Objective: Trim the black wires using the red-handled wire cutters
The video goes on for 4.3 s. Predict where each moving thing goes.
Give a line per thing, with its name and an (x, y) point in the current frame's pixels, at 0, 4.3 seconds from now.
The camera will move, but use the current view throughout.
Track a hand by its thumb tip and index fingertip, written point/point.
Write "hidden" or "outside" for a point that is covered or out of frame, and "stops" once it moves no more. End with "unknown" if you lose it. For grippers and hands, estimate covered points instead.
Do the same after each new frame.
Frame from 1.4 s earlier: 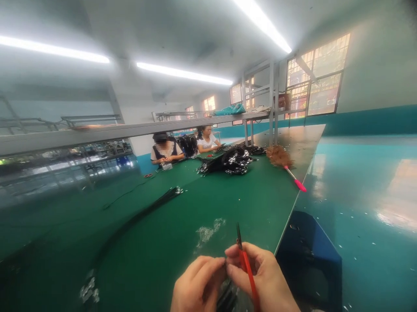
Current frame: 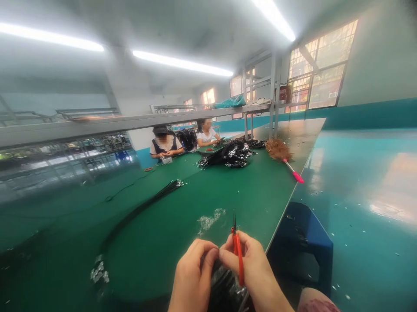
red-handled wire cutters: (238, 248) (276, 255)
bundle of black wires: (223, 286) (227, 269)
left hand: (215, 248)/(220, 260) (216, 263)/(222, 263)
right hand: (219, 251)/(228, 252) (264, 240)/(262, 272)

